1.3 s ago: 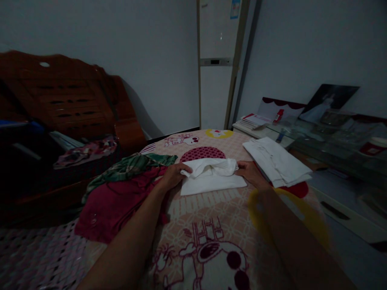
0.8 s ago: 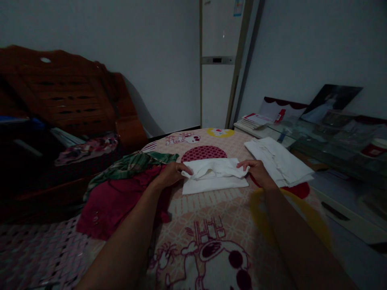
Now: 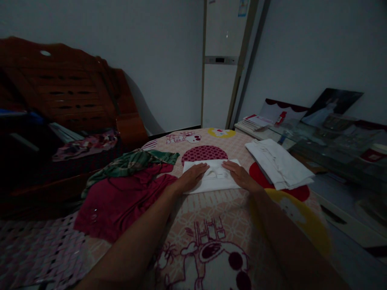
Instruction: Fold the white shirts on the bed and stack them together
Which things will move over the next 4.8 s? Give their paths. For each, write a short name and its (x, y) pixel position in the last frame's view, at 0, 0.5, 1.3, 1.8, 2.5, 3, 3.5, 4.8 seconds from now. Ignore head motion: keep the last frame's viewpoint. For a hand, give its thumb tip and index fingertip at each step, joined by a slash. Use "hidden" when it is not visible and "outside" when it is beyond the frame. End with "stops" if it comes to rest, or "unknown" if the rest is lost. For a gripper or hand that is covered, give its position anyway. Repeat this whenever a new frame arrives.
left hand: (205, 174)/(211, 167) (207, 173)/(212, 167) (198, 170)/(204, 163) (182, 163)/(184, 161) (188, 164)/(185, 163) (191, 163)/(188, 163) (195, 168)/(193, 160) (192, 170)/(192, 159)
right hand: (229, 170)/(221, 165) (231, 166)/(224, 162) (226, 172)/(220, 167) (242, 161)/(239, 159) (236, 167)/(238, 162) (234, 167)/(236, 161) (235, 165)/(236, 161) (236, 168)/(235, 169)

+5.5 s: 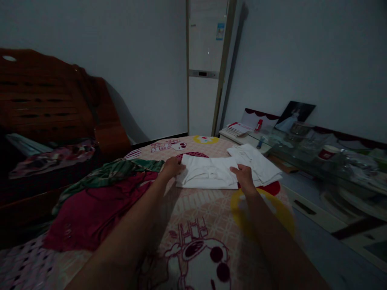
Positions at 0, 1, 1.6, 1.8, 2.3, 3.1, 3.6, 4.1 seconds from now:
white T-shirt: (207, 172) (255, 162) (251, 162) stops
green plaid garment: (108, 174) (108, 174) (108, 174) (105, 178) (108, 179) (169, 180) (188, 177) (184, 174)
left hand: (184, 168)/(184, 168) (245, 152)/(245, 147) (158, 172)/(161, 168) (133, 169)/(136, 163) (124, 169)/(127, 164) (194, 172)/(198, 172) (186, 176)/(185, 176) (162, 161)/(160, 166)
right hand: (231, 167)/(232, 170) (267, 165)/(267, 166) (208, 180)/(205, 178) (209, 175)/(207, 178) (210, 176)/(209, 179) (208, 176)/(209, 180) (227, 167)/(228, 169) (226, 168)/(227, 170)

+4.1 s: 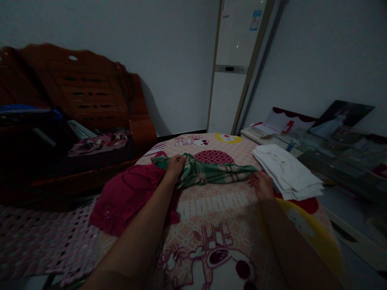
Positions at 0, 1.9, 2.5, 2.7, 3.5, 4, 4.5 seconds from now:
green plaid garment: (206, 172) (207, 178) (219, 181) (221, 181) (220, 182) stops
left hand: (187, 156)/(185, 161) (209, 176)/(210, 174) (221, 198)/(217, 198) (213, 189)/(208, 186) (204, 183)/(204, 178) (198, 165)/(196, 163) (186, 160)/(188, 157)
right hand: (252, 171)/(253, 174) (236, 176)/(235, 176) (257, 171)/(257, 172) (263, 173)/(262, 172) (263, 173)/(263, 171) (263, 174)/(261, 172) (254, 171)/(250, 173)

